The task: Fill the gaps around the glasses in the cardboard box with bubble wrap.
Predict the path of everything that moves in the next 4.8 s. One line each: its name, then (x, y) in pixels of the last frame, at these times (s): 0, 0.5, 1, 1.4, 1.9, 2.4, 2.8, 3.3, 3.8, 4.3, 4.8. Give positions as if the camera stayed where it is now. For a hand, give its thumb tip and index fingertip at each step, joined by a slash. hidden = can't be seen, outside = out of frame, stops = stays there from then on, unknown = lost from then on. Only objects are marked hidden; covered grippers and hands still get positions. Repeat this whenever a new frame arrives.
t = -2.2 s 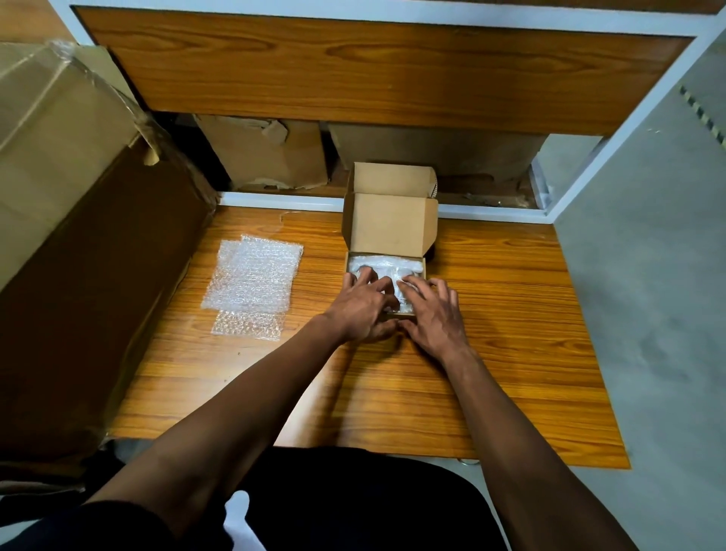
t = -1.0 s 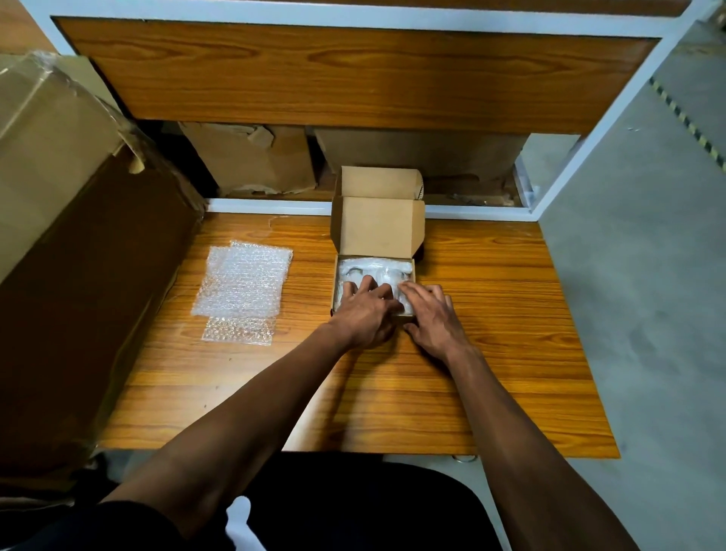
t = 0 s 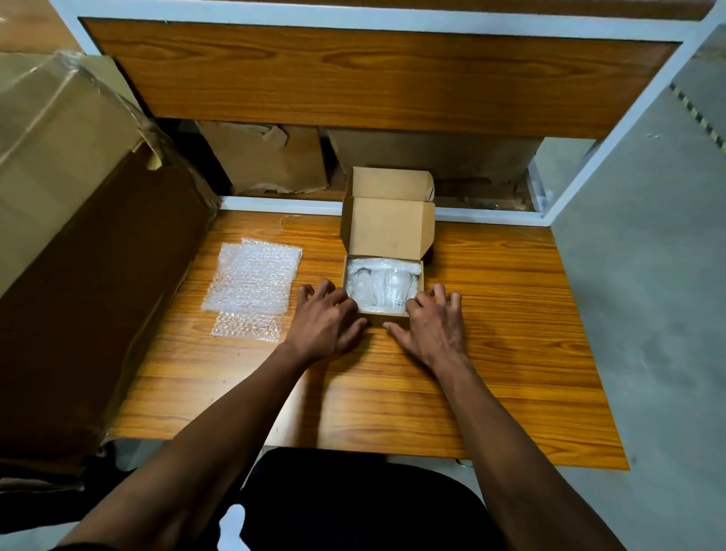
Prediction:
left hand: (362, 319)/(349, 313) (369, 290)/(361, 263) (377, 283)/(369, 260) (378, 279)/(372, 263) (368, 283)/(365, 264) (377, 289)/(362, 266) (382, 296)/(360, 269) (379, 306)/(377, 286) (378, 296)/(376, 274) (377, 292)/(379, 273) (368, 289)/(366, 266)
right hand: (387, 322)/(415, 312) (393, 296)/(410, 270) (389, 289)/(400, 267) (387, 280)/(400, 266) (392, 290)/(411, 277) (391, 290)/(418, 273) (390, 298)/(417, 279) (383, 307)/(386, 289) (382, 303)/(394, 271) (381, 304)/(410, 267) (385, 299)/(410, 265)

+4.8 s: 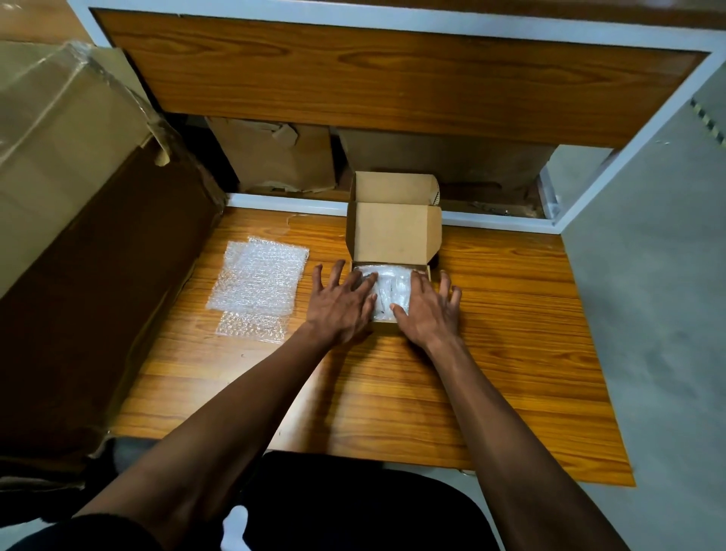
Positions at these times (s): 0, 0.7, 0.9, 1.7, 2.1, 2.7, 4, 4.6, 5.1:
clear bubble wrap sheet: (254, 278) (254, 278) (254, 278) (254, 278) (254, 278) (260, 284) (271, 293) (289, 278) (366, 282)
left hand: (374, 294)/(373, 270) (381, 295)/(377, 269) (380, 293)/(375, 269) (353, 284)/(355, 270) (290, 302)/(274, 296) (289, 280)/(278, 279) (272, 259)/(259, 263) (277, 252)/(281, 261) (339, 253)/(331, 264)
right hand: (391, 304)/(418, 270) (392, 302)/(395, 270) (389, 302)/(392, 270) (399, 287)/(406, 272) (341, 281)/(336, 271) (304, 284)/(306, 261) (317, 285)/(312, 270) (311, 249)/(318, 248) (387, 245)/(388, 243)

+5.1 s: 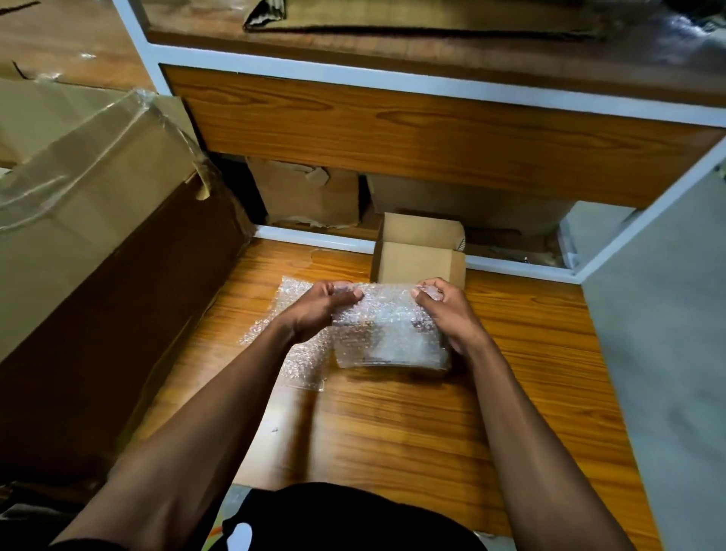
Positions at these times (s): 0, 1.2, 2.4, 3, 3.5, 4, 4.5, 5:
clear bubble wrap sheet: (389, 325) (408, 332) (409, 337) stops
left hand: (365, 294)/(355, 304) (377, 299)/(366, 298) (404, 331)/(392, 302) (404, 331)/(385, 310) (403, 333)/(383, 310) (406, 334)/(379, 310) (406, 335)/(377, 310) (409, 333)/(388, 312)
right hand: (411, 289)/(412, 286) (444, 314)/(447, 312) (413, 334)/(424, 314) (410, 334)/(422, 314) (413, 337)/(433, 319) (412, 335)/(435, 322) (412, 335)/(435, 322) (412, 331)/(425, 311)

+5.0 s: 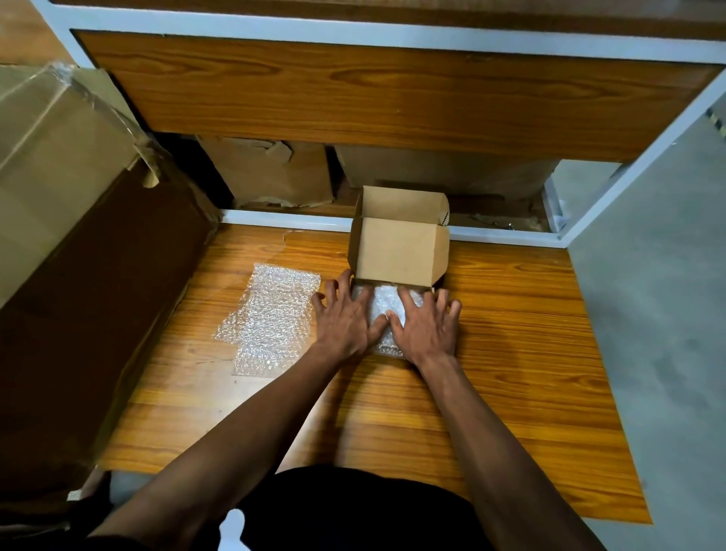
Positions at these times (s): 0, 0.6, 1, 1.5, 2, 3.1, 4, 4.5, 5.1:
left hand: (387, 314)/(365, 293) (387, 314)/(368, 288) (376, 310)/(360, 292) (373, 318)/(357, 301) (371, 329)/(356, 311) (355, 354)/(361, 323) (364, 337)/(359, 335) (358, 352)/(362, 332) (362, 352)/(359, 339)
right hand: (391, 311)/(404, 289) (391, 311)/(411, 292) (406, 317)/(423, 301) (407, 327)/(424, 309) (415, 337)/(423, 324) (422, 355)/(411, 339) (411, 349)/(415, 346) (407, 351)/(415, 348) (383, 317)/(386, 291)

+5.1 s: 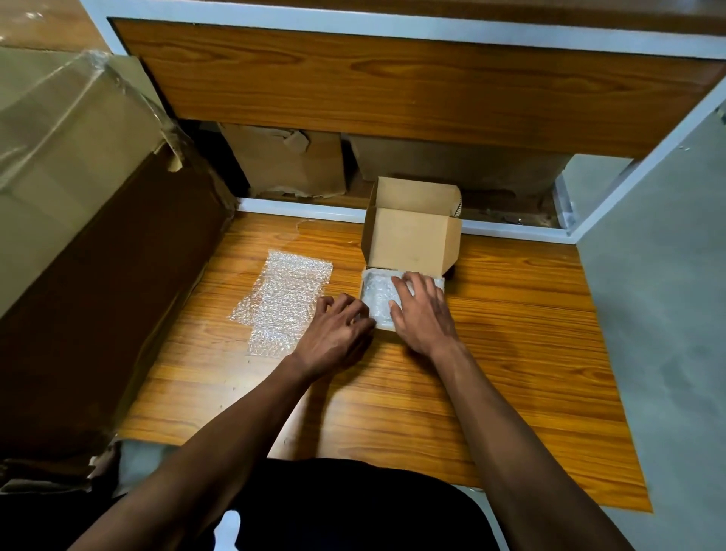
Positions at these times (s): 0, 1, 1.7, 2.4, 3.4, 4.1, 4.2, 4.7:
left hand: (371, 336)/(369, 323) (378, 300)/(376, 279) (399, 302)/(379, 276) (409, 322)/(401, 279) stops
right hand: (393, 303)/(397, 279) (396, 320)/(406, 277) (394, 321)/(405, 279) (412, 331)/(415, 289) (420, 326)/(422, 327) (430, 331)/(441, 294) (430, 328)/(438, 300) (421, 320)/(423, 282)

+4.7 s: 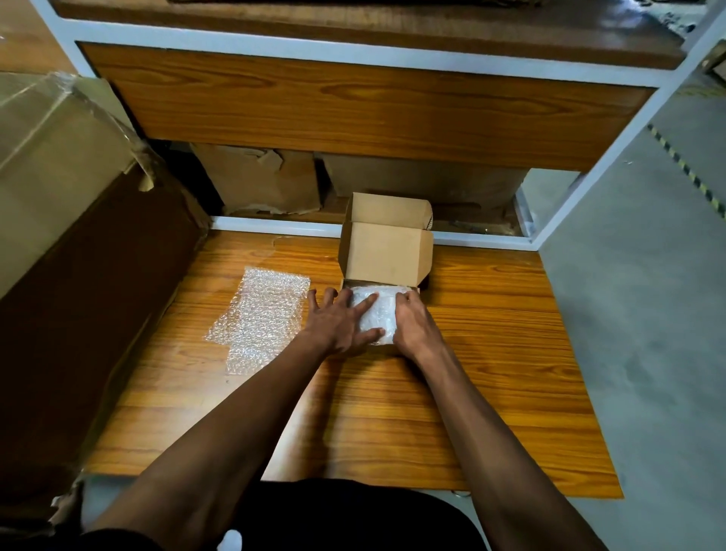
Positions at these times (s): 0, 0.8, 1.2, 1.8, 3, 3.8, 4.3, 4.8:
left hand: (384, 330)/(375, 291) (383, 329)/(374, 291) (371, 330)/(366, 294) (358, 345)/(357, 321) (349, 344)/(351, 332) (349, 338)/(343, 334) (350, 319)/(353, 309) (361, 315)/(366, 292)
right hand: (400, 328)/(400, 291) (390, 337)/(404, 296) (378, 331)/(386, 292) (373, 346)/(377, 337) (388, 351)/(392, 338) (400, 333)/(411, 333) (399, 329)/(393, 298) (393, 326)/(395, 288)

